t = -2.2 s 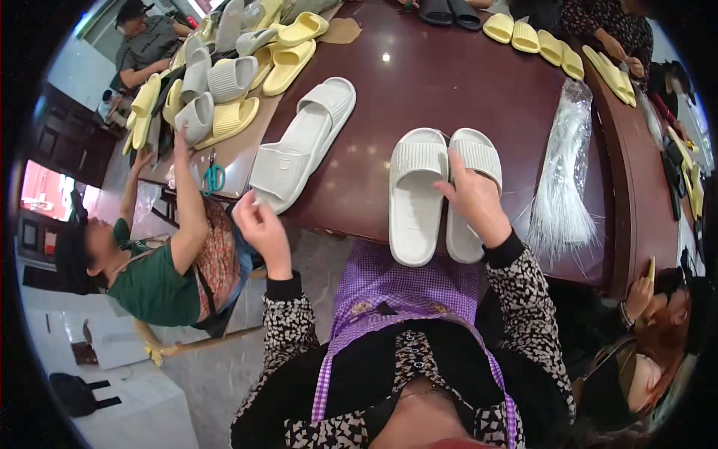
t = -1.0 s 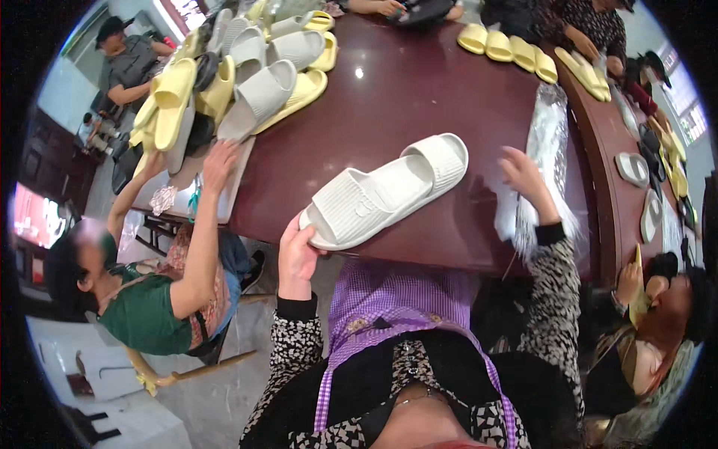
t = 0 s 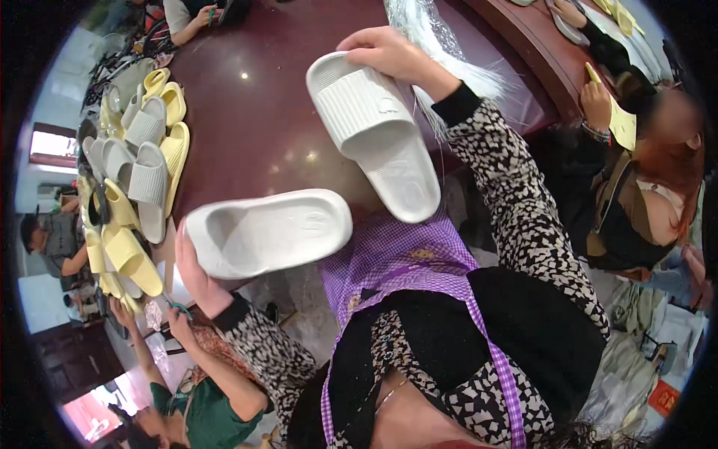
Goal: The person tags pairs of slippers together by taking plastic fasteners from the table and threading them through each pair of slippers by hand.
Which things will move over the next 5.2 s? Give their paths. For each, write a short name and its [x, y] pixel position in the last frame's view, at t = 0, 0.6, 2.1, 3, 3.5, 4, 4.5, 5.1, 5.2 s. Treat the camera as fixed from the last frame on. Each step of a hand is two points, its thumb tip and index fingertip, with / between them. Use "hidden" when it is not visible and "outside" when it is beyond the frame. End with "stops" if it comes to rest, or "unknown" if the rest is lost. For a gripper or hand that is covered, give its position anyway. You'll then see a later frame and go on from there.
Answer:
white slipper: [267, 233] [243, 168] stops
white slipper: [374, 135] [299, 140] stops
thin plastic fastener: hidden hidden [355, 62] [334, 109] [259, 244] [310, 157] [301, 176] [334, 201] [336, 199]
left hand: [187, 232]/[188, 217] [320, 145]/[316, 127] [333, 113]/[328, 93] [291, 147]/[292, 143] [215, 242]/[214, 238] [301, 194]/[305, 191] [302, 194]/[304, 189] [295, 221]/[289, 217] [298, 213]/[291, 209]
right hand: [348, 55]/[344, 47] [380, 92]/[371, 84] [323, 102]/[313, 99] [380, 91]/[381, 55] [382, 85]/[384, 56] [288, 178]/[286, 175] [287, 156]/[288, 163] [343, 138]/[349, 139] [339, 135]/[346, 133]

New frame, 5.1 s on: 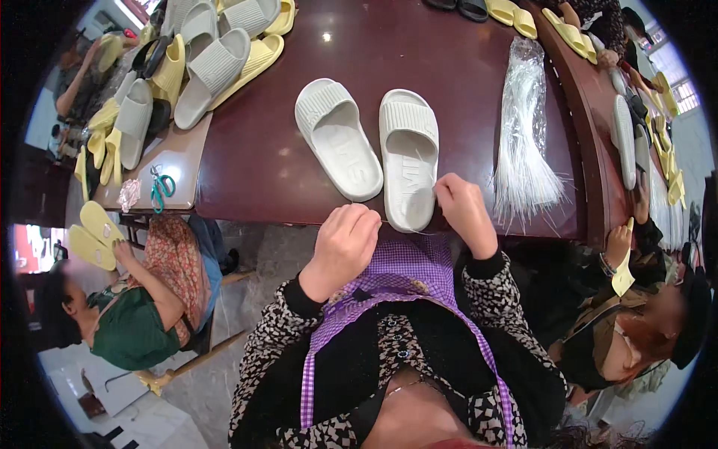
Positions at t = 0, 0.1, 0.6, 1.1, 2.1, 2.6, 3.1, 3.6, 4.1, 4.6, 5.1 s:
white slipper: [338, 139] [338, 139] [338, 139] [338, 139] [340, 145] [338, 142] [349, 170] stops
thin plastic fastener: [409, 228] [407, 225] [407, 174] [400, 144] [336, 104] [352, 84] [398, 97] [405, 103] [408, 106] [406, 108] [407, 113]
left hand: [374, 224]/[376, 220] [374, 217]/[374, 212] [361, 159]/[359, 156] [361, 155]/[360, 151] [358, 138]/[360, 132] [350, 136]/[355, 122] [391, 108]/[393, 103] [398, 103]/[402, 105] [398, 102]/[403, 108] [396, 104]/[400, 110] [401, 111]/[403, 116]
right hand: [441, 183]/[442, 186] [437, 176]/[440, 177] [435, 169]/[436, 156] [435, 102]/[440, 109] [331, 89]/[331, 88] [376, 72]/[375, 69] [405, 100]/[403, 100] [412, 111]/[411, 108] stops

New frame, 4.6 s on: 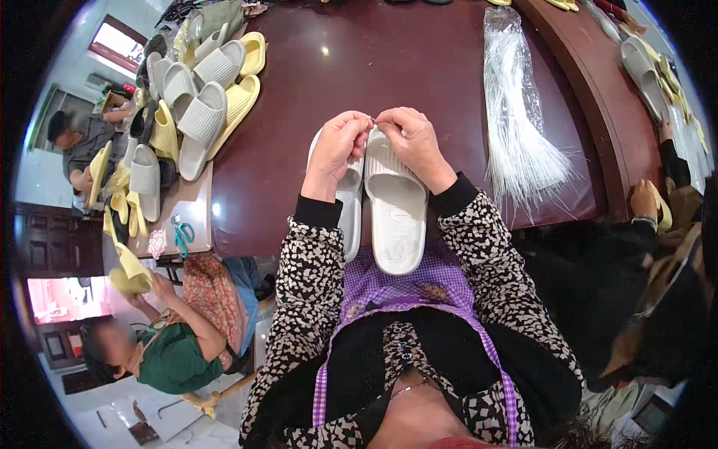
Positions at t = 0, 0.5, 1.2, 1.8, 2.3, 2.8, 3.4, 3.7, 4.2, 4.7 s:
white slipper: [339, 193] [339, 193] [334, 178] [364, 181] [583, 60] [573, 73] stops
white slipper: [396, 202] [396, 202] [392, 179] [419, 173] [616, 87] [602, 111] stops
yellow slipper: hidden hidden hidden [178, 248] [178, 248] [209, 205] [267, 187] [294, 180] [270, 194] [323, 152]
yellow slipper: hidden hidden hidden [187, 202] [187, 202] [224, 174] [290, 145] [344, 141] [389, 136] [378, 178]
thin plastic fastener: [374, 121] [377, 126] [370, 113] [359, 107] hidden hidden hidden hidden hidden hidden
left hand: [365, 119]/[370, 125] [371, 125]/[375, 130] [283, 143]/[287, 139] [303, 143]/[310, 141] [302, 142]/[303, 138] [210, 226]/[200, 226] [256, 220]/[261, 203] [277, 213]/[280, 196] [220, 197]/[224, 186] [293, 144]/[292, 132]
right hand: [384, 124]/[382, 121] [384, 127]/[382, 125] [361, 194]/[360, 164] [383, 164]/[380, 136] [616, 66]/[622, 55] [442, 47]/[440, 30] [364, 142]/[361, 133] [390, 136]/[384, 138] [445, 102]/[436, 104] [476, 135]/[476, 129]

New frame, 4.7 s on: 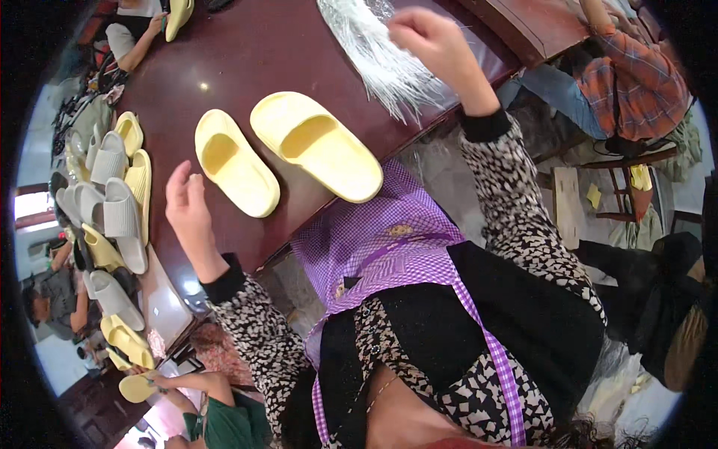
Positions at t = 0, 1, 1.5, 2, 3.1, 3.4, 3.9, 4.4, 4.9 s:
thin plastic fastener: hidden [398, 134] [378, 110] [354, 145] [273, 195] [317, 167] [332, 194] [302, 125] [310, 134]
left hand: [194, 174]/[189, 162] [390, 129]/[394, 117] [375, 126]/[375, 120] [341, 187]/[347, 183] [287, 198]/[291, 192] [292, 219]/[292, 211] [318, 228]/[316, 224] [315, 187]/[311, 189] [337, 184]/[336, 185]
right hand: [395, 31]/[392, 27] [405, 153]/[412, 173] [401, 53]/[392, 44] [386, 33]/[381, 14] [272, 195]/[265, 190] [346, 70]/[329, 79] [348, 141]/[344, 135] [317, 86]/[322, 85] [297, 83]/[301, 79]

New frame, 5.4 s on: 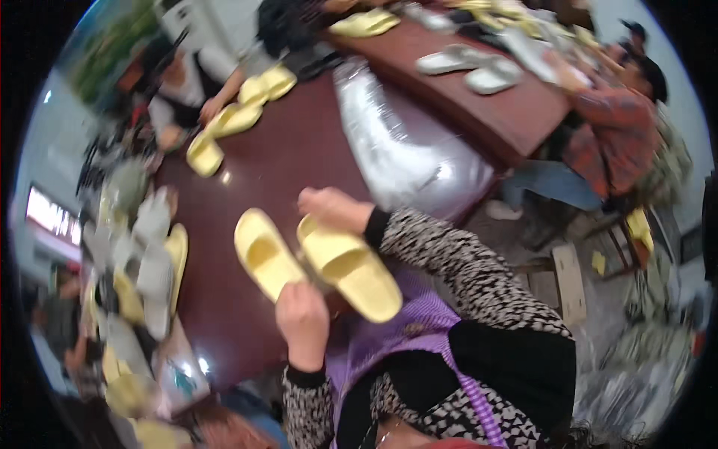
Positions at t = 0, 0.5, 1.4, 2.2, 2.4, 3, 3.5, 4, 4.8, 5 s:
yellow slipper: [269, 256] [269, 256] [269, 256] [310, 268] [330, 271] [318, 268] stops
yellow slipper: [350, 269] [350, 269] [347, 246] [364, 249] stops
thin plastic fastener: [309, 253] [312, 249] [324, 265] [292, 213] [292, 225] [295, 198] [290, 190] [285, 204] stops
left hand: [309, 291]/[310, 289] [301, 281]/[300, 280] [311, 304]/[309, 304] [313, 256]/[312, 251] [333, 257]/[332, 251] [306, 242]/[301, 233] [290, 203]/[292, 202] [278, 211]/[283, 210] [281, 214]/[284, 212] [280, 208]/[284, 206]
right hand: [307, 214]/[304, 208] [305, 215]/[308, 213] [318, 190]/[320, 188] [286, 206]/[285, 202] [288, 220]/[288, 217] [299, 195]/[299, 193] [298, 189]/[295, 188] [298, 200]/[295, 199] [297, 204]/[294, 203] [296, 199]/[293, 197]

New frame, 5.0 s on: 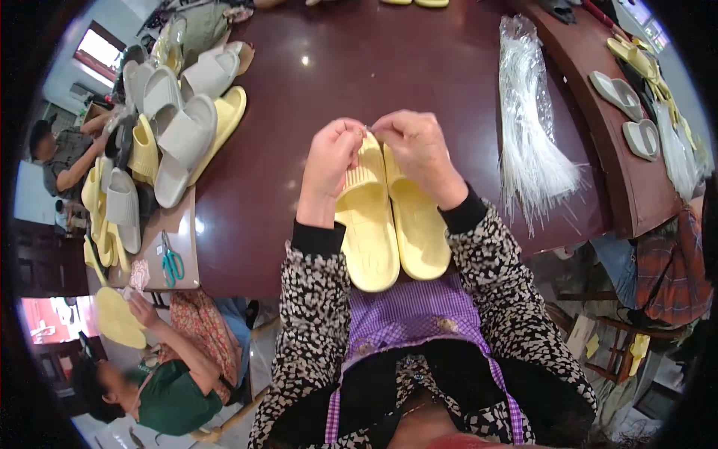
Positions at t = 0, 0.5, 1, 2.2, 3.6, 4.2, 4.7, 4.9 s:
yellow slipper: [366, 213] [366, 213] [366, 213] [400, 198] [559, 71] stops
yellow slipper: [417, 213] [417, 213] [417, 213] [430, 135] [612, 98] stops
thin plastic fastener: hidden hidden hidden hidden [549, 181] [483, 201] [449, 189] [402, 174]
left hand: [358, 131]/[364, 131] [356, 138]/[359, 140] [340, 132]/[345, 129] [299, 128]/[303, 121] [346, 119]/[352, 119] [471, 202]/[479, 192] [439, 192]/[447, 187] [415, 196]/[423, 191]
right hand: [384, 130]/[381, 127] [374, 138]/[374, 140] [384, 127]/[383, 128] [428, 162]/[425, 147] [555, 192]/[556, 181] [490, 220]/[487, 213] [495, 221]/[490, 175] [481, 170]/[492, 136]

